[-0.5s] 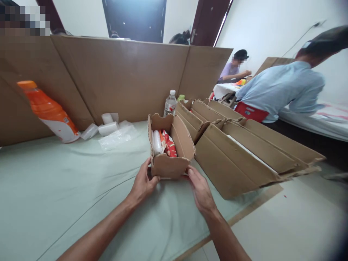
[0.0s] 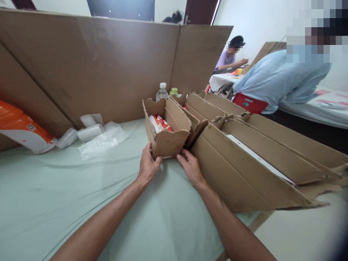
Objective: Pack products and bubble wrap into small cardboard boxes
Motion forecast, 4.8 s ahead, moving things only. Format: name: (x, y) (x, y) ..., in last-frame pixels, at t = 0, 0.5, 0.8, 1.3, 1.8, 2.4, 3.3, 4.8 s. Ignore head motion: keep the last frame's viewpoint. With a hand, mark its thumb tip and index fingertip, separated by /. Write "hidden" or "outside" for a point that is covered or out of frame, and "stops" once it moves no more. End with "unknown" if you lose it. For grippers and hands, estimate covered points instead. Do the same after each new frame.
small cardboard box with red snack packets: (166, 130) (165, 126) (167, 122) stops
right hand: (177, 154)/(174, 148) (174, 158)/(178, 145) (172, 161)/(168, 158) (168, 161)/(166, 158) (130, 188)/(129, 175) (61, 234)/(48, 224) (67, 225)/(52, 221) (56, 208)/(63, 206)

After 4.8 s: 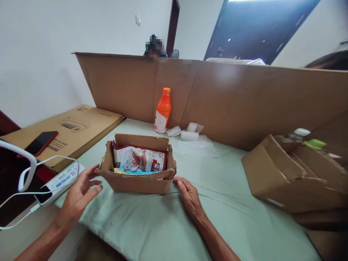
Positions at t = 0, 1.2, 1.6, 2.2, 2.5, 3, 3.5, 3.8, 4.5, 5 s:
small cardboard box with white snack packet: (139, 168) (168, 156) (168, 156) (177, 158) (180, 160) (182, 161) (176, 158) stops
left hand: (100, 184)/(100, 166) (146, 173)/(143, 161) unknown
right hand: (178, 180)/(172, 179) (185, 185)/(184, 173) (185, 187)/(184, 175) (192, 183)/(191, 179) (194, 186)/(194, 181) (194, 188)/(196, 186) (190, 191)/(190, 180) stops

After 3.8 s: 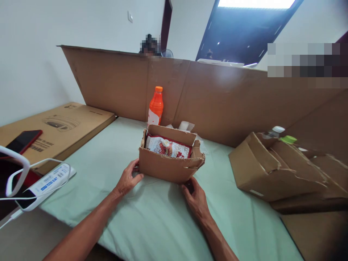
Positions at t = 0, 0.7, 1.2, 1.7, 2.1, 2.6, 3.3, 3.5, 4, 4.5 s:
small cardboard box with white snack packet: (169, 156) (169, 157) (169, 157) (168, 157) (169, 155) (169, 155) (169, 155) (165, 152) (154, 141) (158, 141)
curled bubble wrap strip: (183, 132) (183, 132) (183, 132) (183, 132) (183, 132) (183, 132) (183, 132) (183, 132) (183, 132) (189, 128)
left hand: (142, 174)/(143, 160) (140, 175)/(142, 164) (140, 175)/(142, 164) (140, 174)/(141, 167) (135, 175)/(137, 169) (136, 178)/(141, 166) (128, 170)/(130, 155) (137, 170)/(137, 155) (137, 156)/(132, 147) (139, 160)/(136, 153)
right hand: (183, 185)/(182, 175) (183, 186)/(183, 175) (183, 186)/(183, 176) (184, 186)/(183, 176) (186, 185)/(183, 185) (180, 184)/(180, 186) (183, 181)/(185, 178) (176, 181)/(177, 170) (178, 160)/(174, 155) (192, 129)/(190, 126)

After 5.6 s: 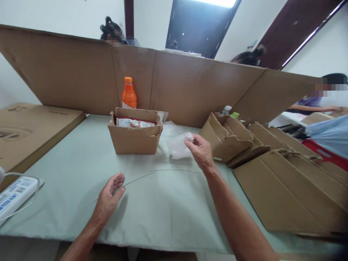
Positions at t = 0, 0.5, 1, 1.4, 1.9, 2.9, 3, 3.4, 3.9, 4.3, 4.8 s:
flat bubble wrap strip: (178, 147) (145, 201) (145, 201) (145, 201) (144, 202) (145, 203) (146, 202) (145, 204) (140, 214) (139, 216) (142, 222)
curled bubble wrap strip: (181, 144) (189, 180) (191, 170) (187, 173) (173, 168) (178, 164) (178, 164) (176, 163) (154, 175) (154, 175) (158, 179)
left hand: (125, 186)/(121, 175) (125, 196)/(126, 181) (134, 204)/(137, 192) (130, 200)/(134, 193) (131, 202)/(135, 195) (130, 201)/(135, 195) (130, 201)/(135, 195) (130, 201)/(135, 195) (130, 201)/(135, 194) (132, 204)/(136, 192) (133, 205)/(137, 194)
right hand: (185, 142)/(184, 142) (144, 215)/(137, 201) (193, 172)/(190, 175) (188, 167)/(185, 174) (191, 166)/(190, 163) (168, 174)/(163, 172) (168, 174)/(162, 174) (170, 173)/(167, 170) (156, 192)/(154, 188) (156, 198)/(154, 192) (151, 204)/(153, 199)

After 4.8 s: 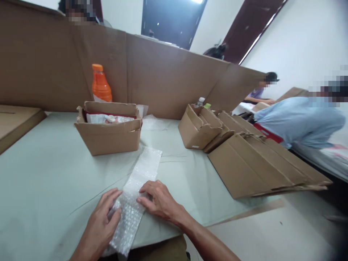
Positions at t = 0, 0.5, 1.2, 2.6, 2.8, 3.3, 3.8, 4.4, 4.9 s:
flat bubble wrap strip: (129, 221) (135, 214) (140, 184) (141, 200) (139, 193) (134, 198) (132, 206) (141, 210) (142, 205)
curled bubble wrap strip: (142, 174) (145, 173) (145, 169) (140, 190) (139, 187) (134, 197) (132, 206) (141, 210) (142, 205)
left hand: (119, 205)/(123, 192) (127, 195)/(131, 186) (127, 177)/(127, 170) (132, 201)/(135, 187) (131, 195)/(130, 182) (135, 203)/(133, 190) (135, 206)/(132, 193) (141, 215)/(142, 202) (138, 218)/(143, 207)
right hand: (138, 200)/(140, 194) (142, 199)/(139, 203) (146, 210)/(141, 197) (150, 210)/(147, 196) (148, 203)/(144, 192) (140, 207)/(136, 200) (144, 207)/(146, 205) (142, 205)/(139, 190) (147, 201)/(145, 185)

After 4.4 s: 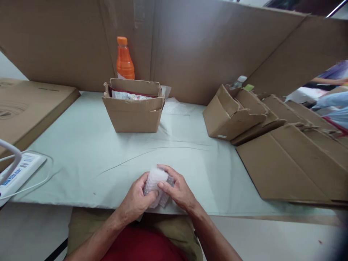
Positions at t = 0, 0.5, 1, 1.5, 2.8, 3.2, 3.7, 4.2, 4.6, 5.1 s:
small cardboard box with white snack packet: (134, 107) (134, 107) (134, 107) (134, 107) (132, 104) (132, 104) (132, 104) (131, 102) (137, 105) (167, 139)
flat bubble wrap strip: (157, 186) (158, 182) (163, 171) (163, 168) (126, 90) (129, 104) (127, 103) (137, 113) (147, 123) (160, 136)
curled bubble wrap strip: (157, 186) (158, 182) (163, 171) (163, 168) (126, 90) (129, 104) (127, 103) (137, 113) (147, 123) (160, 136)
left hand: (157, 190)/(159, 179) (154, 192)/(159, 184) (152, 179)/(159, 169) (144, 149)/(144, 136) (122, 119)/(126, 116) (122, 119)/(126, 116) (122, 119)/(126, 115) (116, 114)/(99, 100) (115, 111)/(113, 106) (136, 141)/(135, 132)
right hand: (159, 181)/(157, 168) (164, 179)/(163, 165) (167, 168)/(170, 168) (169, 165)/(169, 162) (137, 93)/(139, 89) (140, 109)/(144, 110) (135, 105)/(139, 103) (159, 87)/(158, 85) (152, 110)/(155, 111) (186, 158)/(190, 152)

